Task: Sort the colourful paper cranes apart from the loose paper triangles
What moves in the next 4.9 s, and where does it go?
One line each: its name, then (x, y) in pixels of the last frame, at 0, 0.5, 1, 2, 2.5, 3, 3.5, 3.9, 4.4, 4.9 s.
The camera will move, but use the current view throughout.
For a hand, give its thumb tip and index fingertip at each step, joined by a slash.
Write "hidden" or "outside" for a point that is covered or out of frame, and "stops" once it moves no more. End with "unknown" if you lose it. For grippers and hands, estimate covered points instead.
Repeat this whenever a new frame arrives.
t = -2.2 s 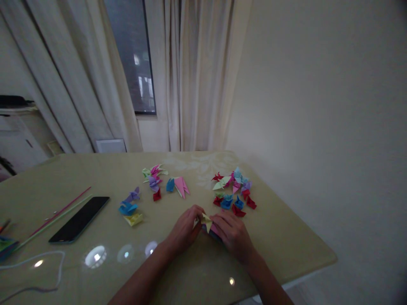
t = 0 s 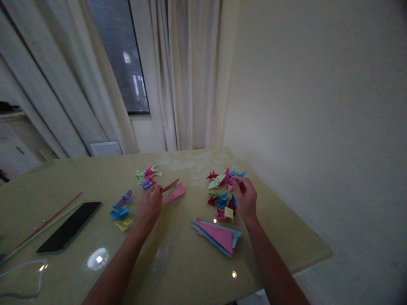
pink paper triangle: (169, 186) (165, 191) (154, 202) (167, 200) stops
pink paper triangle: (176, 193) (176, 193) (177, 202) (182, 217) (206, 245) (209, 241) hidden hidden hidden hidden
stack of paper triangles: (218, 236) (212, 233) (207, 232) (205, 234) (212, 239) (215, 238) (211, 237) stops
red paper crane: (149, 197) (149, 197) (149, 197) (149, 197) (149, 197) (149, 197) (149, 197) (150, 197) (192, 209) (220, 190)
left hand: (158, 192)/(161, 192) (157, 200)/(159, 194) (168, 205)/(173, 204) (177, 215)/(177, 215) (193, 226)/(199, 223) (201, 227)/(204, 222) (171, 205)/(175, 196) (146, 198)/(149, 198) (188, 216)/(193, 216) (129, 199)/(123, 193)
right hand: (235, 180)/(232, 178) (218, 237)/(211, 235) (216, 234)/(208, 232) (216, 234)/(208, 233) (221, 233)/(221, 217) (225, 237)/(216, 230) (219, 243)/(214, 238) (220, 243)/(215, 233) (194, 212)/(191, 211) (222, 187)/(224, 192)

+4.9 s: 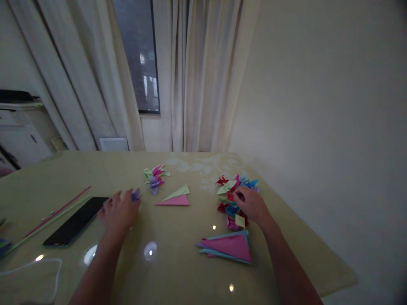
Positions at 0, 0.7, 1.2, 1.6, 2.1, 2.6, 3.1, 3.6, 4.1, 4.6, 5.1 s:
pink paper triangle: (176, 201) (176, 201) (182, 201) (179, 195) (229, 243) stops
purple paper crane: (135, 195) (164, 189) (232, 191) (244, 185) stops
blue paper crane: (125, 212) (125, 212) (125, 212) (125, 212) (125, 212) (135, 206) (143, 200) (146, 200) (146, 200) (146, 200) (168, 201)
yellow paper crane: (127, 227) (127, 227) (127, 227) (127, 227) (127, 227) (127, 227) (127, 227) (127, 258) (208, 251) (232, 208) (220, 218)
left hand: (137, 197)/(131, 191) (164, 198)/(165, 197) (176, 207)/(180, 198) (162, 205)/(167, 204) (215, 243)/(219, 250) (135, 198)/(132, 192) (136, 194)/(138, 193) (141, 226)/(137, 228) (206, 229)/(206, 228) (163, 199)/(159, 188) (172, 199)/(169, 196)
right hand: (233, 194)/(236, 199) (223, 201)/(223, 199) (235, 189)/(232, 189) (254, 186)/(253, 183) (236, 235)/(233, 233) (238, 235)/(238, 226) (240, 237)/(237, 229) (242, 238)/(239, 230) (210, 259)/(214, 232) (227, 196)/(231, 198) (217, 203)/(219, 199)

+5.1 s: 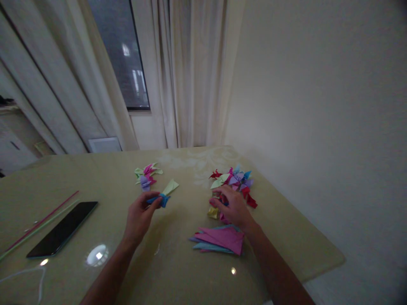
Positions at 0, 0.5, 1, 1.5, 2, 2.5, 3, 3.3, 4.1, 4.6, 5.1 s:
light green paper triangle: (170, 187) (170, 187) (170, 187) (169, 189) (173, 195) (206, 227) (211, 238) (210, 233) (219, 260) stops
stack of paper triangles: (221, 240) (221, 240) (221, 240) (221, 240) (221, 240) (210, 240) (214, 240) (212, 237) (215, 260) stops
blue paper crane: (159, 200) (200, 205) (230, 176) (226, 178) stops
purple paper crane: (146, 182) (146, 182) (146, 182) (146, 182) (146, 182) (146, 182) (146, 182) (147, 177) (155, 204) (149, 201) (148, 201)
pale green paper cranes: (140, 172) (140, 172) (140, 172) (140, 172) (140, 172) (140, 172) (140, 172) (153, 169) (160, 176) stops
magenta paper crane: (148, 170) (148, 170) (148, 170) (148, 170) (148, 170) (148, 170) (148, 170) (149, 170) (166, 181) stops
left hand: (162, 197)/(160, 195) (177, 201)/(178, 199) (160, 189)/(160, 187) (160, 195)/(161, 197) (160, 196)/(163, 199) (202, 225)/(207, 228) (170, 195)/(170, 184) (151, 173)/(144, 167) (161, 202)/(159, 189) (158, 196)/(153, 188) (157, 198)/(155, 191)
right hand: (208, 198)/(211, 194) (203, 201)/(202, 203) (242, 177)/(242, 176) (235, 181)/(233, 181) (230, 184)/(228, 185) (216, 225)/(207, 219) (224, 252)/(214, 246) (223, 255)/(214, 238) (217, 266)/(208, 243) (214, 275)/(208, 245) (218, 273)/(213, 244)

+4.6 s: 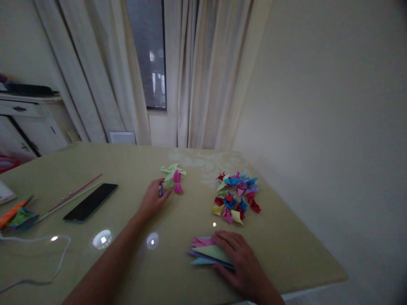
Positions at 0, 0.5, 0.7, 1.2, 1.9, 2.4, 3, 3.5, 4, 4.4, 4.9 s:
purple paper crane: (161, 191) (161, 191) (158, 193) (163, 189) (163, 189) (163, 189) (164, 188) (176, 191) (198, 205) (242, 176) (242, 175)
magenta paper crane: (178, 188) (178, 188) (178, 188) (181, 194) (192, 207) (197, 210) (211, 196) (219, 202) (215, 200) stops
left hand: (169, 188)/(165, 180) (169, 189)/(167, 183) (162, 184)/(165, 183) (178, 198)/(182, 196) (197, 209)/(197, 209) (198, 206)/(201, 207) (170, 189)/(168, 183) (175, 190)/(175, 189) (192, 211)/(197, 207) (175, 192)/(177, 187) (170, 177)/(170, 177)
right hand: (214, 265)/(211, 238) (218, 262)/(217, 236) (223, 259)/(222, 235) (208, 195)/(206, 188) (199, 211)/(199, 200) (199, 210)/(197, 207) (213, 192)/(214, 190) (224, 193)/(219, 189) (203, 209)/(200, 207) (243, 177)/(243, 179) (244, 179)/(241, 179)

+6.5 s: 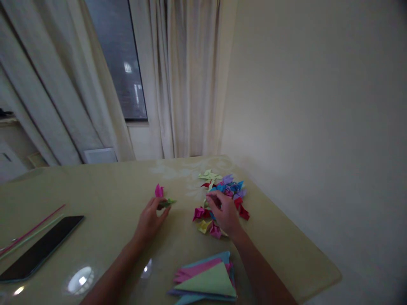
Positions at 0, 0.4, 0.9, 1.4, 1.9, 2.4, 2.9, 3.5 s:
green paper crane: (166, 203) (191, 212) (191, 213) (186, 214) (210, 191) (212, 191) (209, 187) (209, 187)
magenta paper crane: (159, 191) (159, 191) (159, 191) (160, 190) (155, 195) (166, 202) (180, 211) (194, 208)
left hand: (170, 205)/(168, 202) (186, 214)/(188, 213) (184, 215)/(186, 216) (162, 190)/(158, 182) (160, 194)/(157, 183) (157, 212)/(166, 196) (180, 217)/(180, 201) (188, 225)/(189, 210)
right hand: (207, 197)/(205, 196) (192, 212)/(193, 208) (191, 214)/(192, 212) (191, 212)/(191, 215) (214, 192)/(213, 192) (219, 190)/(219, 192) (196, 211)/(198, 204) (199, 212)/(194, 212)

